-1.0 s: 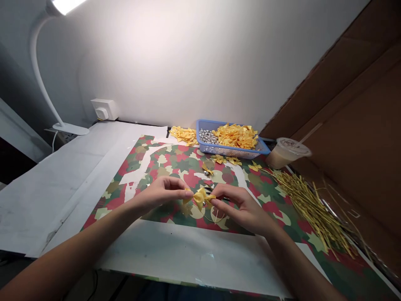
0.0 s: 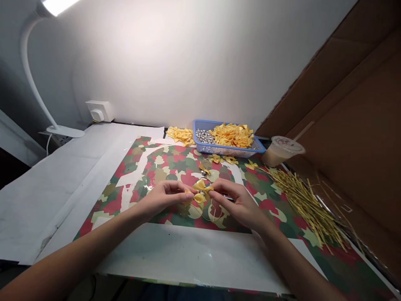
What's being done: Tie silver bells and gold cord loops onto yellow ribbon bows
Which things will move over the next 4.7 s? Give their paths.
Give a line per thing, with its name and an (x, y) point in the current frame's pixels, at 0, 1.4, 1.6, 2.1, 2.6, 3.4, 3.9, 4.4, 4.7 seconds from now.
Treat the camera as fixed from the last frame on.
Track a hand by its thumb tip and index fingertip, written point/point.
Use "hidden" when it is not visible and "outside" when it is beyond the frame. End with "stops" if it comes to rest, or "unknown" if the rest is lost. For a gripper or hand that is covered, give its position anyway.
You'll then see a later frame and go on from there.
yellow ribbon bow with cord loop: (197, 197) (192, 190) (192, 191) (190, 185) (182, 173) (193, 183) (194, 185) (191, 185) (190, 184)
yellow ribbon bow with bell and cord loop: (204, 186) (219, 175) stops
small silver bell: hidden hidden hidden (206, 146) (196, 177) (191, 189) (192, 190) (190, 195) (188, 197)
left hand: (196, 195)/(193, 198) (192, 188)/(187, 192) (190, 188)/(187, 192) (189, 181)/(186, 186) (183, 174)/(177, 174) (191, 184)/(193, 183) (191, 185)/(192, 184) (190, 185)/(189, 183) (189, 182)/(185, 179)
right hand: (209, 190)/(209, 199) (198, 133)/(199, 131) (197, 136)/(198, 135) (204, 143)/(203, 144) (196, 179)/(194, 174) (191, 192)/(193, 189) (192, 193)/(200, 187) (190, 198)/(198, 190) (190, 197)/(193, 199)

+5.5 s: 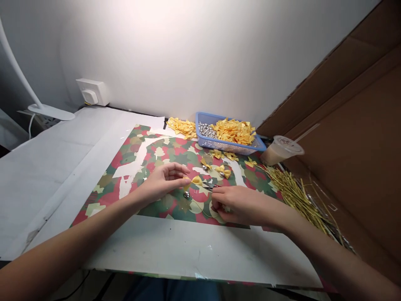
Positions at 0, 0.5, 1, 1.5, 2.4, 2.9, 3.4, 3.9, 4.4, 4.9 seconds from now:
yellow ribbon bow with cord loop: (195, 181) (197, 193) (200, 216) (199, 218) (198, 220) stops
left hand: (192, 181)/(189, 175) (192, 191)/(193, 184) (190, 205)/(196, 215) (191, 207)/(192, 220) (189, 209)/(191, 222) (189, 208)/(190, 223) (189, 208)/(190, 222) (189, 209)/(189, 223) (188, 208)/(187, 223) (187, 203)/(185, 220)
right hand: (224, 208)/(221, 215) (207, 191)/(207, 193) (209, 200)/(201, 195) (212, 209)/(211, 217) (209, 209)/(207, 219) (210, 208)/(207, 219) (212, 207)/(209, 219) (211, 207)/(207, 218) (210, 207)/(208, 219) (205, 206)/(204, 220)

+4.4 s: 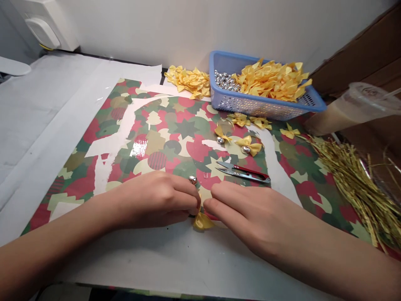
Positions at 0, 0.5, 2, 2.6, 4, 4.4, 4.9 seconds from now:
yellow ribbon bow with cord loop: (202, 221) (199, 221) (208, 198) (210, 194) (200, 182) (201, 186) (197, 190)
left hand: (188, 201)/(186, 222) (186, 196)/(182, 220) (199, 203)/(186, 172) (201, 204)/(189, 169) (199, 189)/(174, 169) (199, 194)/(173, 174) (202, 197)/(172, 172)
right hand: (223, 205)/(217, 219) (215, 202)/(211, 218) (204, 200)/(207, 202) (207, 194)/(196, 189) (209, 184)/(204, 189) (218, 193)/(207, 201) (207, 196)/(196, 188)

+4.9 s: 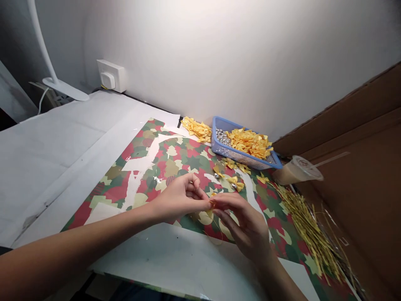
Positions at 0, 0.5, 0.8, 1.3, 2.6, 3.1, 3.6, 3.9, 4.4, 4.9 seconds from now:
yellow ribbon bow with cord loop: (212, 203) (217, 199) (217, 203) (214, 205) (221, 220) (221, 221) (221, 221) (221, 219) (224, 215) (231, 199)
small silver bell: hidden hidden (192, 201) (193, 198) (208, 192) (208, 192) (210, 195) (213, 196) (222, 197) (223, 198)
left hand: (215, 208)/(196, 189) (204, 198)/(203, 191) (198, 205)/(200, 209) (192, 201)/(195, 203) (211, 195)/(207, 194) (210, 194)/(206, 193) (209, 198)/(208, 197) (211, 197)/(213, 200) (217, 201)/(221, 198) (224, 207)/(220, 192)
right hand: (217, 209)/(213, 201) (227, 200)/(220, 197) (226, 201)/(216, 197) (218, 198)/(213, 199) (215, 200)/(212, 204) (216, 200)/(215, 206) (215, 200)/(213, 205) (218, 199)/(216, 205) (223, 201)/(221, 202) (228, 203)/(228, 202)

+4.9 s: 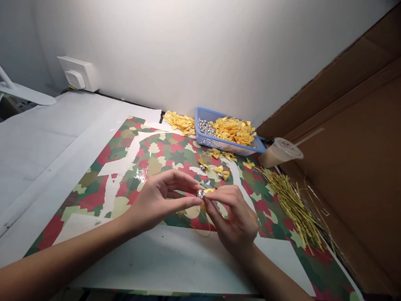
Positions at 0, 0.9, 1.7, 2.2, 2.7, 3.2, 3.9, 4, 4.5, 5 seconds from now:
yellow ribbon bow with cord loop: (208, 194) (209, 194) (205, 193) (203, 197) (203, 197) (202, 197) stops
small silver bell: (200, 194) (201, 199) (200, 199) (198, 194) (198, 195) (196, 193) (193, 198) stops
left hand: (201, 203)/(196, 187) (203, 206)/(204, 195) (202, 208)/(201, 200) (201, 198)/(200, 193) (199, 198)/(199, 193) (193, 197)/(193, 195) (193, 201)/(196, 198) stops
right hand: (207, 198)/(204, 198) (207, 202)/(204, 204) (208, 199)/(202, 200) (208, 199)/(207, 199) (209, 201)/(216, 213) (207, 201)/(210, 212) stops

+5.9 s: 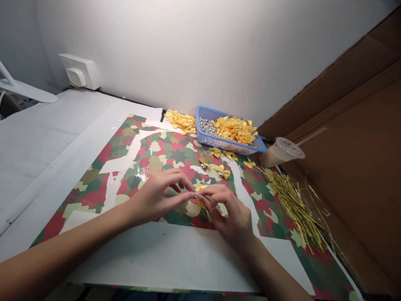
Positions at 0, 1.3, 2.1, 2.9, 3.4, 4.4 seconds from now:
yellow ribbon bow with cord loop: (201, 196) (206, 199) (209, 203) (208, 203) (202, 195) (216, 206)
small silver bell: (196, 196) (200, 199) (204, 207) (197, 202) (193, 196) hidden
left hand: (194, 193)/(193, 195) (194, 184)/(188, 190) (194, 200)/(199, 207) (191, 200)/(190, 211) (188, 193)/(187, 204) (190, 202)/(192, 214)
right hand: (205, 199)/(209, 211) (205, 197)/(201, 195) (208, 210)/(204, 205) (211, 195)/(204, 195) (217, 198)/(209, 206) (202, 206)/(204, 212)

